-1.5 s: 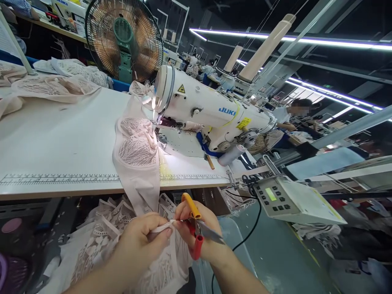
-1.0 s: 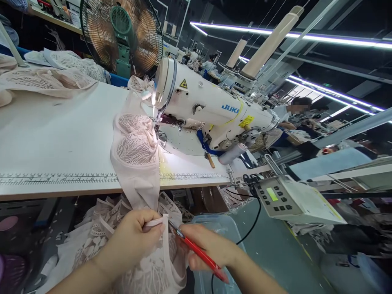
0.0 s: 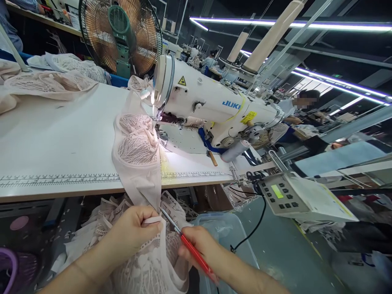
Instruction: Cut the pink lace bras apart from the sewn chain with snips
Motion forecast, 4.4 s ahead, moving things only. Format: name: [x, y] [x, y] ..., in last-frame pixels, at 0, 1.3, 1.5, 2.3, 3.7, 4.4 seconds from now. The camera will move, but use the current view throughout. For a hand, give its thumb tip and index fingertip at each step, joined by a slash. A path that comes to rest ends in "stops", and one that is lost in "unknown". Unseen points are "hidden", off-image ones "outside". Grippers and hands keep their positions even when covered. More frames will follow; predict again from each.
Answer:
red and orange handled snips: [185, 240] [194, 235] [193, 234] [191, 241] [193, 240] [195, 241]
pink lace bra: [152, 265] [167, 265] [168, 266] [169, 270] stops
left hand: [166, 224]/[153, 234] [158, 229]/[165, 229] [161, 232]/[169, 234] [162, 234]/[169, 239] [161, 235]/[169, 237] [164, 236]/[167, 247]
right hand: [173, 251]/[193, 251] [190, 248]/[202, 239] [190, 245]/[200, 238] [190, 251]/[201, 247] [193, 249]/[205, 247] [196, 251]/[208, 247]

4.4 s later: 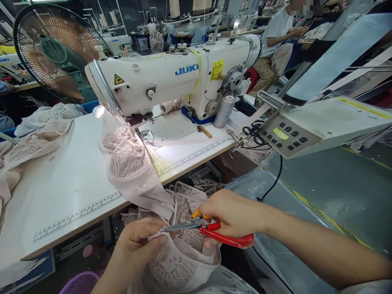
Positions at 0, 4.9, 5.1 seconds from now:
red and orange handled snips: [205, 224] hidden [155, 233]
pink lace bra: [127, 160] [129, 285] [135, 285]
left hand: [167, 234]/[172, 243] outside [119, 273]/[128, 263]

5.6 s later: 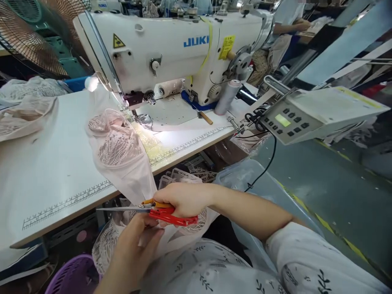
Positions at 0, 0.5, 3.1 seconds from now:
red and orange handled snips: [153, 210] [149, 201] hidden
pink lace bra: [175, 233] [172, 225] [144, 283]
left hand: [157, 228]/[158, 228] [152, 225]/[145, 232] [146, 235]/[144, 246]
right hand: [166, 222]/[167, 210] [163, 211]/[167, 199] unknown

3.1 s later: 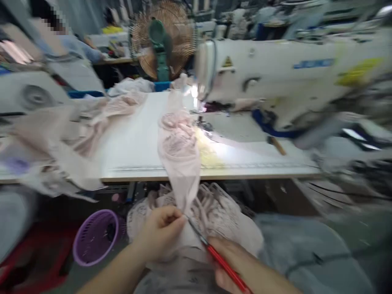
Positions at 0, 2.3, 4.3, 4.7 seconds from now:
red and orange handled snips: hidden [312, 240] [227, 240] [237, 254]
pink lace bra: [181, 257] [209, 247] [197, 252] [190, 252]
left hand: [192, 221]/[184, 230] [175, 232]/[179, 233] [159, 229]/[150, 239] [169, 215]/[164, 219]

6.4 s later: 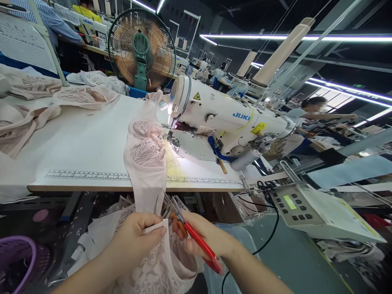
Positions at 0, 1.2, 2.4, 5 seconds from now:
red and orange handled snips: [189, 229] [180, 244] [187, 243] hidden
pink lace bra: [160, 268] [152, 268] [152, 286] hidden
left hand: [169, 227]/[159, 242] [163, 226]/[154, 237] [153, 246]/[153, 258] unknown
right hand: [178, 253]/[183, 236] [171, 257]/[187, 255] [187, 255]/[201, 245] unknown

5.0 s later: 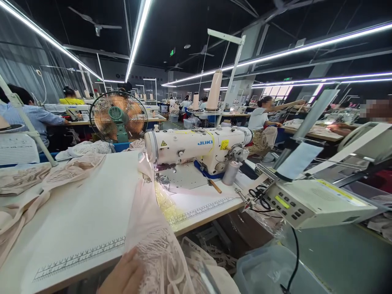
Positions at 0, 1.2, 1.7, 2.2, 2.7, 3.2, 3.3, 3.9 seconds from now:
red and orange handled snips: hidden outside [175, 293] [178, 273] [171, 271] [170, 277] [169, 276] outside

